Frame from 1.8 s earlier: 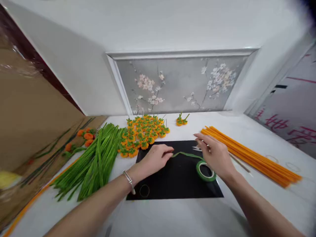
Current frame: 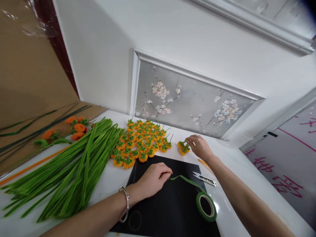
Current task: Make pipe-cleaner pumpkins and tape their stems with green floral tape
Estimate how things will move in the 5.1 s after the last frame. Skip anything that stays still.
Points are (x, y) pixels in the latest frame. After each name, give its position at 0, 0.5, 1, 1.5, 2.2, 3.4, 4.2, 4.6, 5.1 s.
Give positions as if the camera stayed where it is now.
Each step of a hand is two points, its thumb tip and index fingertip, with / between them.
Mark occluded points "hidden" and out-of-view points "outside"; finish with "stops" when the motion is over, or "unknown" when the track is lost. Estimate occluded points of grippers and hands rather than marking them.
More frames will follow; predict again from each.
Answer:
orange pipe-cleaner pumpkin with green stem: (185, 149) (183, 158) (179, 180) (175, 174) (176, 176) (180, 178) (183, 182) (183, 183) (185, 184)
left hand: (168, 173)/(174, 177) (170, 160)/(174, 159) (184, 180)/(184, 174) (179, 173)/(179, 170) (179, 175)/(180, 170) (183, 176)/(181, 173) (185, 181)/(185, 174) (186, 181)/(186, 179) (188, 182)/(187, 180)
right hand: (187, 141)/(184, 141) (198, 158)/(192, 155) (191, 168)/(186, 168) (188, 173)/(182, 164) (193, 176)/(189, 175) (196, 173)/(195, 172) (191, 179)/(189, 183) (197, 173)/(192, 185) (190, 181)/(188, 182)

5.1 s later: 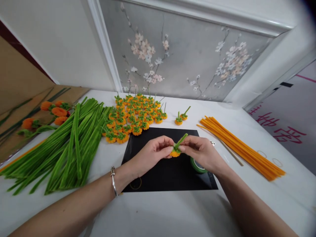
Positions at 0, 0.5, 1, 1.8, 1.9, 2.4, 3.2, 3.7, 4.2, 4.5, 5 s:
orange pipe-cleaner pumpkin with green stem: (176, 151) (176, 152) (175, 155) (177, 157) (177, 157) (177, 158) (176, 153) (174, 148) (172, 144) (172, 141) (177, 140)
roll of green floral tape: (198, 165) (199, 165) (199, 167) (200, 170) (200, 170) (199, 172) (199, 174) hidden hidden hidden (198, 171)
left hand: (177, 148)/(177, 147) (178, 150)/(177, 150) (177, 148)/(175, 150) (179, 152)/(176, 152) (179, 153)/(176, 153) (178, 157)/(178, 155) (173, 152)/(175, 156) (171, 149)/(174, 154) (170, 148)/(176, 150) (170, 148)/(181, 145) (173, 142)/(171, 130)
right hand: (179, 148)/(178, 149) (182, 148)/(179, 151) (178, 150)/(176, 152) (182, 152)/(179, 155) (181, 152)/(179, 156) (183, 153)/(179, 156) (183, 154)/(180, 157) (178, 150)/(175, 154) (176, 148)/(171, 153) (175, 145)/(171, 143) (182, 144)/(180, 145)

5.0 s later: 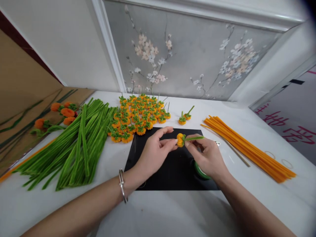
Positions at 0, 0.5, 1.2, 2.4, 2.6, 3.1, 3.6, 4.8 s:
orange pipe-cleaner pumpkin with green stem: (181, 140) (180, 145) (179, 144) (176, 148) (176, 154) (175, 153) (177, 155) (173, 158)
left hand: (177, 141)/(175, 130) (176, 147)/(187, 141) (179, 148)/(185, 139) (178, 139)/(182, 142) (181, 154)/(183, 148) (176, 145)/(179, 152) (178, 145)/(179, 154) (181, 150)/(176, 154)
right hand: (186, 143)/(184, 144) (183, 144)/(182, 144) (186, 145)/(182, 145) (185, 151)/(181, 151) (183, 152)/(179, 153) (180, 151)/(180, 154) (181, 149)/(182, 153) (179, 149)/(180, 146)

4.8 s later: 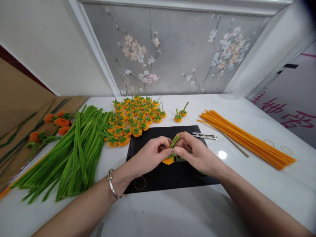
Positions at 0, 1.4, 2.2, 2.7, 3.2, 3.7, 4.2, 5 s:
orange pipe-cleaner pumpkin with green stem: (169, 158) (170, 157) (172, 159) (169, 161) (169, 159) (171, 169) (171, 157) (172, 159)
left hand: (177, 149)/(172, 154) (172, 148)/(175, 150) (176, 156)/(175, 158) (177, 155)/(173, 158) (174, 151)/(172, 159) (178, 165)/(173, 165) (177, 154)/(174, 158) (174, 150)/(171, 158)
right hand: (175, 148)/(175, 145) (172, 146)/(173, 153) (176, 148)/(176, 150) (173, 151)/(175, 150) (175, 148)/(175, 146) (175, 147)/(177, 154) (177, 150)/(178, 153) (172, 149)/(179, 155)

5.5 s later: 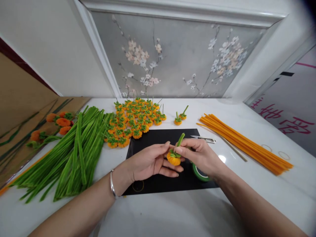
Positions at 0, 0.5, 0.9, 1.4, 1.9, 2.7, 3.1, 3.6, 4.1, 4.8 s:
orange pipe-cleaner pumpkin with green stem: (174, 157) (173, 151) (173, 155) (169, 150) (165, 148) (171, 154) (170, 150) (169, 154) (168, 161) (167, 160)
left hand: (173, 143)/(179, 152) (181, 158)/(173, 150) (174, 149)/(176, 145) (173, 154)/(173, 150) (173, 151)/(172, 152) (174, 146)/(176, 145) (169, 150)/(176, 149) (172, 141)/(177, 142) (174, 162)/(175, 153) (174, 154)/(179, 157)
right hand: (175, 149)/(177, 157) (178, 143)/(178, 149) (176, 145)/(175, 152) (176, 145)/(179, 153) (175, 145)/(176, 149) (179, 148)/(179, 154) (177, 145)/(179, 151) (179, 151)/(176, 155) (176, 153)/(173, 154) (177, 153)/(173, 146)

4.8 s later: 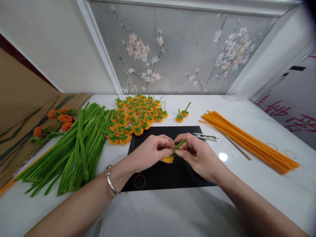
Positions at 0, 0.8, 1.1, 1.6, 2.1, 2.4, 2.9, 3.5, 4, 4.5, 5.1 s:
orange pipe-cleaner pumpkin with green stem: (168, 157) (168, 162) (171, 170) (169, 165) (172, 173) (171, 170) (168, 163) (169, 164) (171, 168) (169, 166) (170, 160)
left hand: (175, 151)/(181, 155) (178, 155)/(174, 162) (183, 162)/(180, 164) (178, 160)/(171, 161) (183, 166)/(173, 164) (181, 162)/(172, 162) (180, 155)/(180, 162) (179, 158)/(173, 162) (181, 162)/(173, 164) (179, 162)/(173, 163) (179, 150)/(176, 159)
right hand: (179, 150)/(175, 144) (179, 145)/(187, 155) (177, 149)/(185, 161) (179, 147)/(182, 155) (178, 150)/(181, 160) (179, 155)/(177, 150) (179, 153)/(174, 143) (180, 149)/(175, 142) (177, 150)/(180, 158) (178, 155)/(178, 157) (180, 150)/(176, 139)

